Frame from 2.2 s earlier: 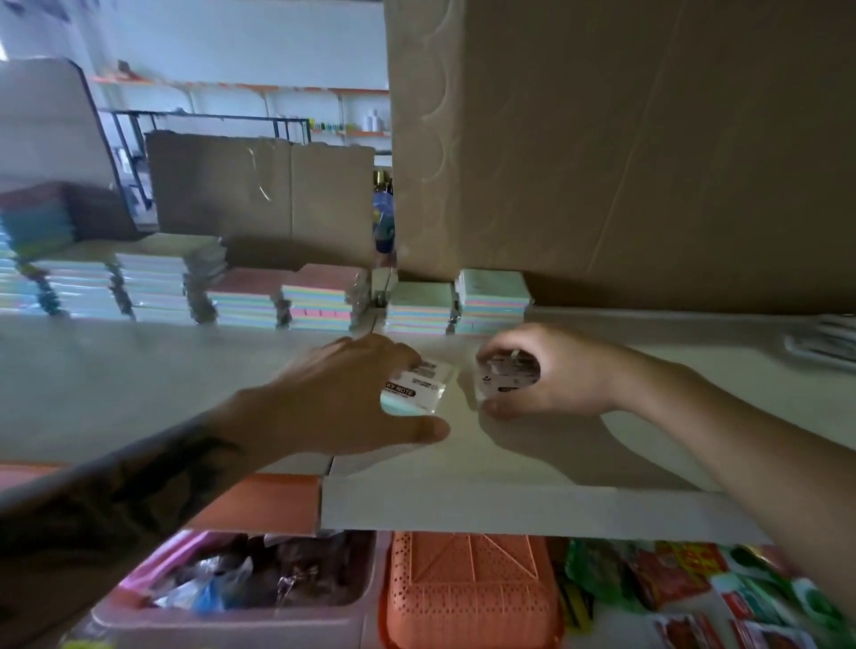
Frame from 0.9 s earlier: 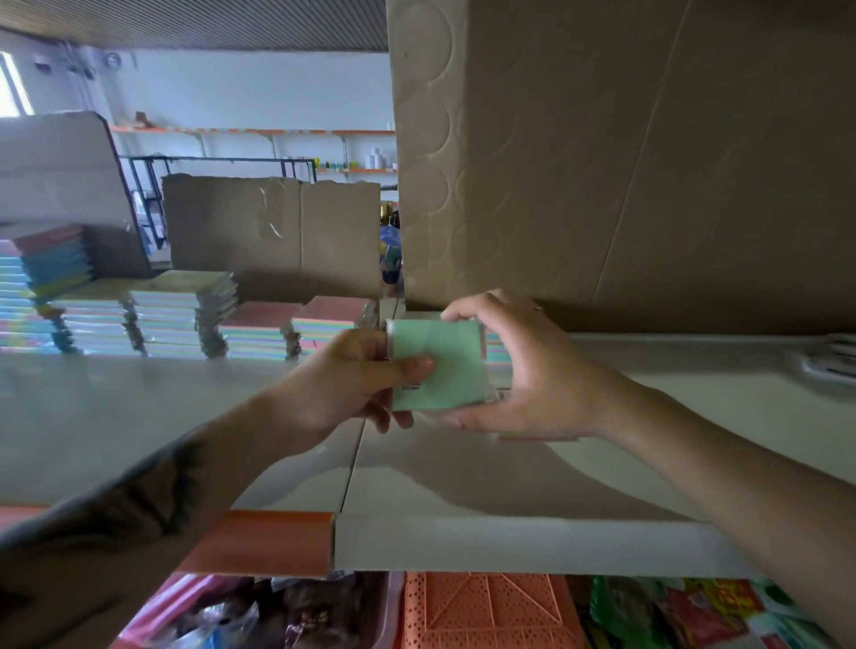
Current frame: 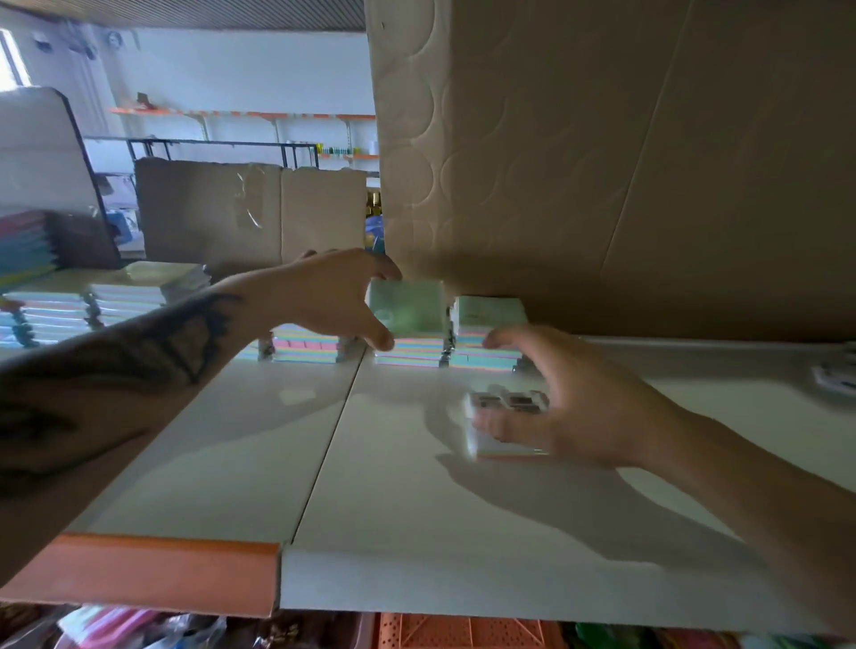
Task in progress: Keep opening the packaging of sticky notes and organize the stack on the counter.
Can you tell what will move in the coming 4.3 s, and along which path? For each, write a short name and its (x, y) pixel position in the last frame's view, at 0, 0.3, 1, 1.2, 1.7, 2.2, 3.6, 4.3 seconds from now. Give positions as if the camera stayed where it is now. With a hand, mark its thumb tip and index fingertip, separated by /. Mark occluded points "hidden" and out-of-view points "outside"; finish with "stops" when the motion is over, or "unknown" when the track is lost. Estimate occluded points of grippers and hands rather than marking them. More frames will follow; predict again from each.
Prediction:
pink sticky note pack: (506, 420) (511, 423) (511, 431) (512, 422) (474, 412) (416, 419) (224, 303) (232, 303)
left hand: (405, 354)/(404, 282) (397, 348)/(406, 309) (425, 357)/(435, 311) (450, 441)/(476, 384) (455, 394)/(439, 411) (389, 396)/(389, 410) (133, 426)/(167, 368) (248, 437)/(264, 370)
right hand: (476, 420)/(480, 341) (477, 471)/(479, 404) (485, 464)/(470, 409) (478, 454)/(495, 415) (478, 415)/(483, 358) (413, 474)/(399, 384) (224, 325)/(222, 298) (292, 402)/(305, 334)

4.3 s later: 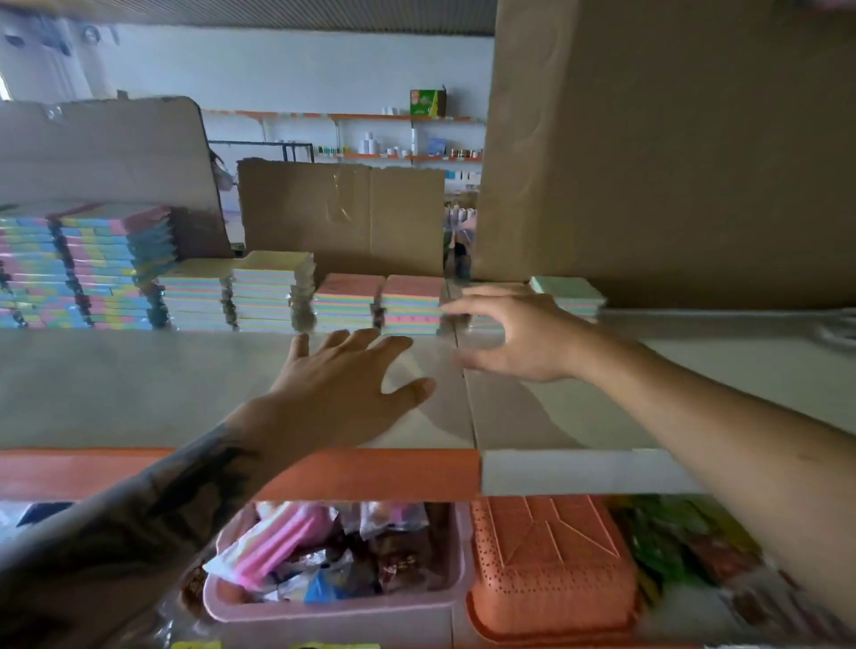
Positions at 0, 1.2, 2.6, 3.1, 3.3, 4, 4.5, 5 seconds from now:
green sticky note pack: hidden outside (744, 406) (475, 386) (452, 394) stops
pink sticky note pack: hidden outside outside (588, 375) (537, 372) (492, 340) (431, 343) (419, 271)
left hand: (435, 378)/(413, 334) outside outside/(744, 380) (542, 414)/(492, 373) (493, 419)/(470, 368) (466, 335)/(457, 353) (420, 374)/(403, 315) (386, 403)/(354, 352)
right hand: (451, 355)/(442, 304) outside outside (585, 406)/(563, 371) (535, 383)/(518, 368) (504, 407)/(493, 304) (446, 376)/(430, 324) (417, 289)/(409, 265)

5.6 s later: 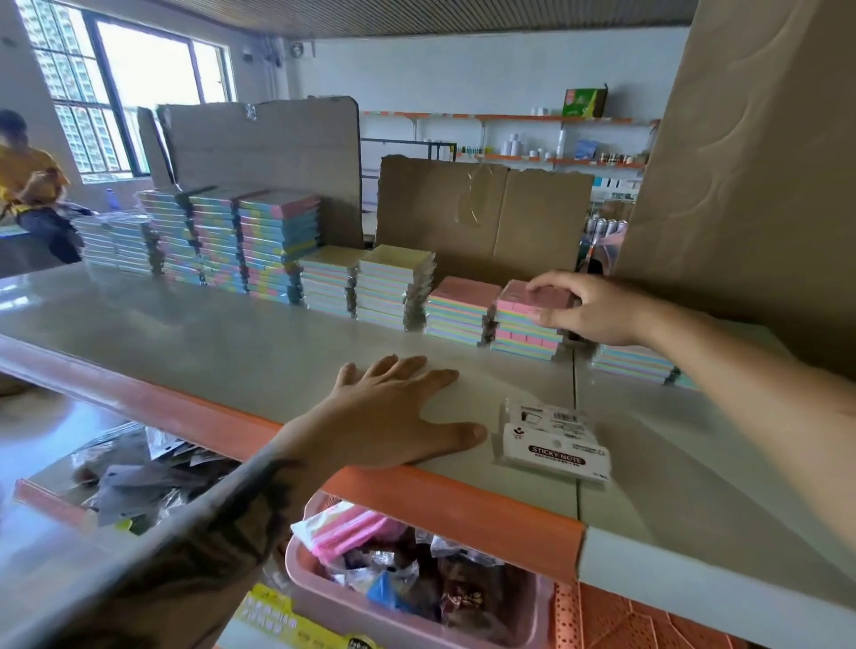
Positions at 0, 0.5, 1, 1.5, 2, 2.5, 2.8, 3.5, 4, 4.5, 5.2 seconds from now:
green sticky note pack: (554, 439) (560, 441) (557, 403) (606, 412) (677, 341) (649, 324) stops
left hand: (482, 428)/(457, 365) (502, 451)/(516, 402) (525, 398)/(513, 421) (624, 474)/(626, 350) (692, 385)/(662, 313) (664, 343)/(654, 308) (664, 334)/(665, 315) outside outside outside outside
right hand: (531, 317)/(522, 295) (568, 486)/(550, 425) (581, 384)/(581, 386) (626, 399)/(613, 388) (766, 466)/(733, 397) (796, 507)/(745, 439) (784, 508)/(743, 440) outside outside outside outside

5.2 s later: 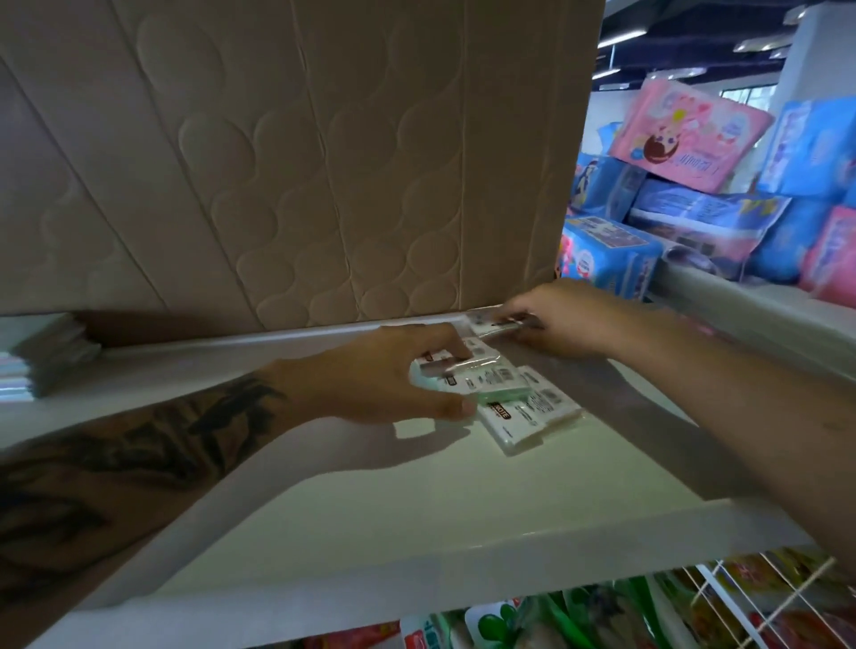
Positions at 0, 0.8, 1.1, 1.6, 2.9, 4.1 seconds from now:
green sticky note pack: (475, 373) (203, 372) outside outside outside outside
pink sticky note pack: (492, 322) (318, 319) (39, 412) outside outside outside
left hand: (476, 404)/(473, 355) (161, 382)/(184, 362) outside outside outside outside
right hand: (510, 335)/(488, 320) (362, 334)/(340, 318) (99, 411)/(70, 392) outside outside outside

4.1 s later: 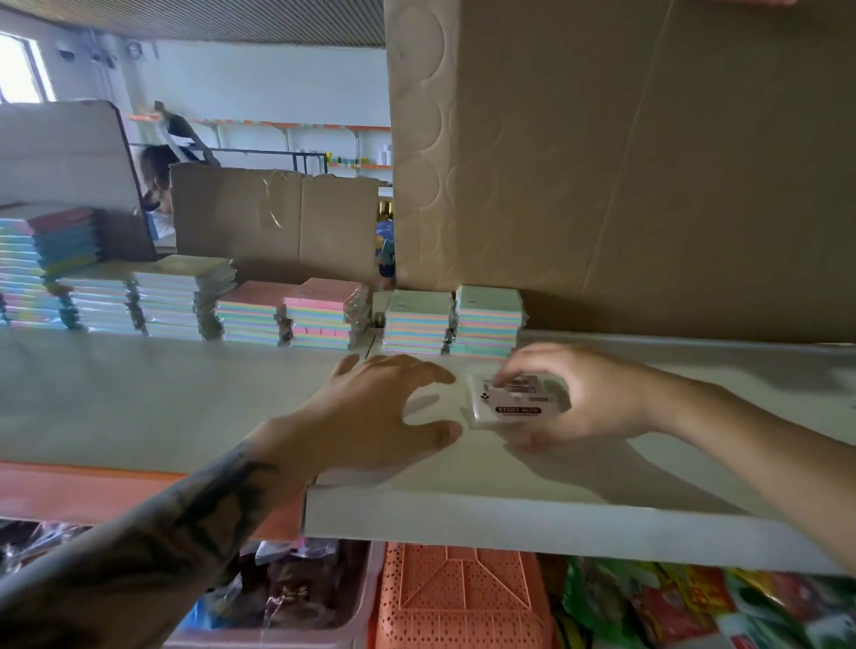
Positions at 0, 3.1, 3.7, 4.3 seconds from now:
pink sticky note pack: (515, 401) (259, 286) stops
left hand: (466, 427)/(454, 372) (417, 358)/(428, 300) outside/(811, 392) outside
right hand: (508, 441)/(496, 392) (427, 385)/(437, 354) outside outside

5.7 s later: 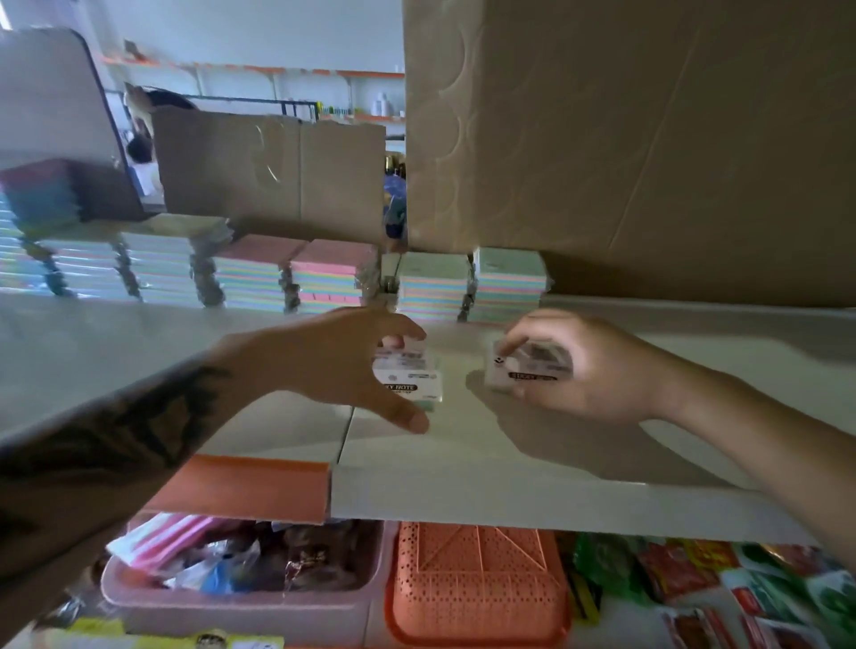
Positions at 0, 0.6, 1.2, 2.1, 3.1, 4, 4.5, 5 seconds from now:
green sticky note pack: (407, 376) (423, 331) (452, 304) (441, 260) stops
green sticky note pack: (527, 365) (531, 367) (535, 368) (531, 367) (513, 329) (518, 251) (510, 252) (536, 257)
left hand: (424, 424)/(431, 336) (425, 308)/(419, 326) (446, 346)/(445, 249) (445, 293)/(460, 238) (490, 333)/(475, 352) (480, 395)/(471, 337) (480, 393)/(472, 340) (657, 392)/(614, 344)
right hand: (507, 388)/(499, 359) (443, 331)/(437, 323) (472, 299)/(495, 324) (507, 396)/(499, 353) (501, 397)/(501, 303) (512, 280)/(504, 256) (514, 279)/(501, 254) (675, 348)/(662, 289)

